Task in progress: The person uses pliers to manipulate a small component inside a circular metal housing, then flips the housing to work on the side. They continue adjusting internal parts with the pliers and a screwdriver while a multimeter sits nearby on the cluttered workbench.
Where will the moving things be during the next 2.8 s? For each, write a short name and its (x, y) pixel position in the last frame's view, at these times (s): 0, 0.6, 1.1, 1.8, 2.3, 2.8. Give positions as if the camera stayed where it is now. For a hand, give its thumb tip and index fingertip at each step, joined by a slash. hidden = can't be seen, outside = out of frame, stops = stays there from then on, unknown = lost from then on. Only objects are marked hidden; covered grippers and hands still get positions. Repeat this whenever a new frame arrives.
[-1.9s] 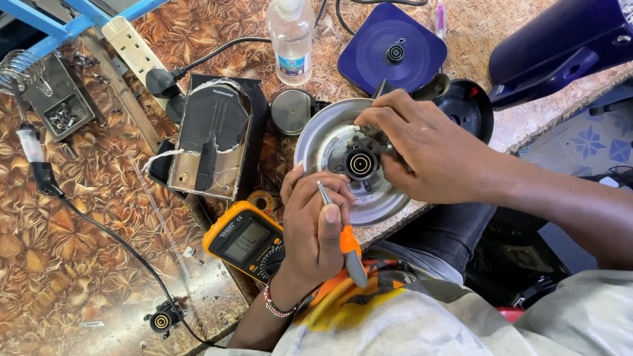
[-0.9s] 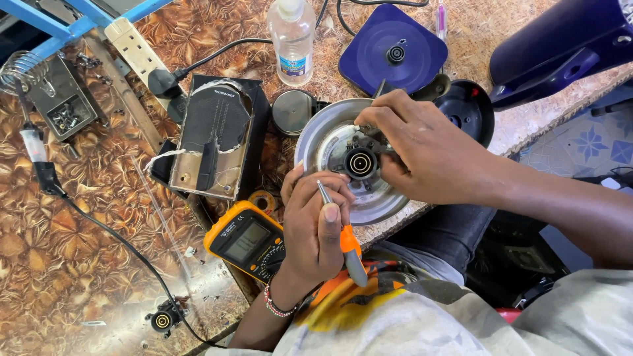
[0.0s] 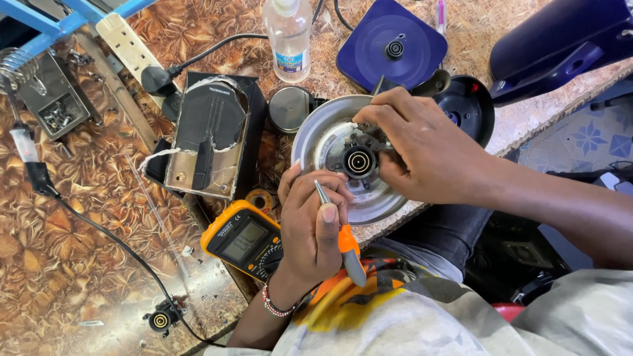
orange and grey pliers: (345, 236) (347, 228) (347, 225) (345, 246) (507, 270) (497, 240)
left hand: (324, 206)/(345, 223) (327, 201)/(347, 219) (328, 198)/(350, 216) (311, 215)/(325, 223) unknown
right hand: (386, 154)/(359, 119) (389, 155)/(362, 120) (391, 156)/(364, 119) (389, 305)/(384, 262) (512, 276)/(483, 248) (525, 275)/(477, 245)

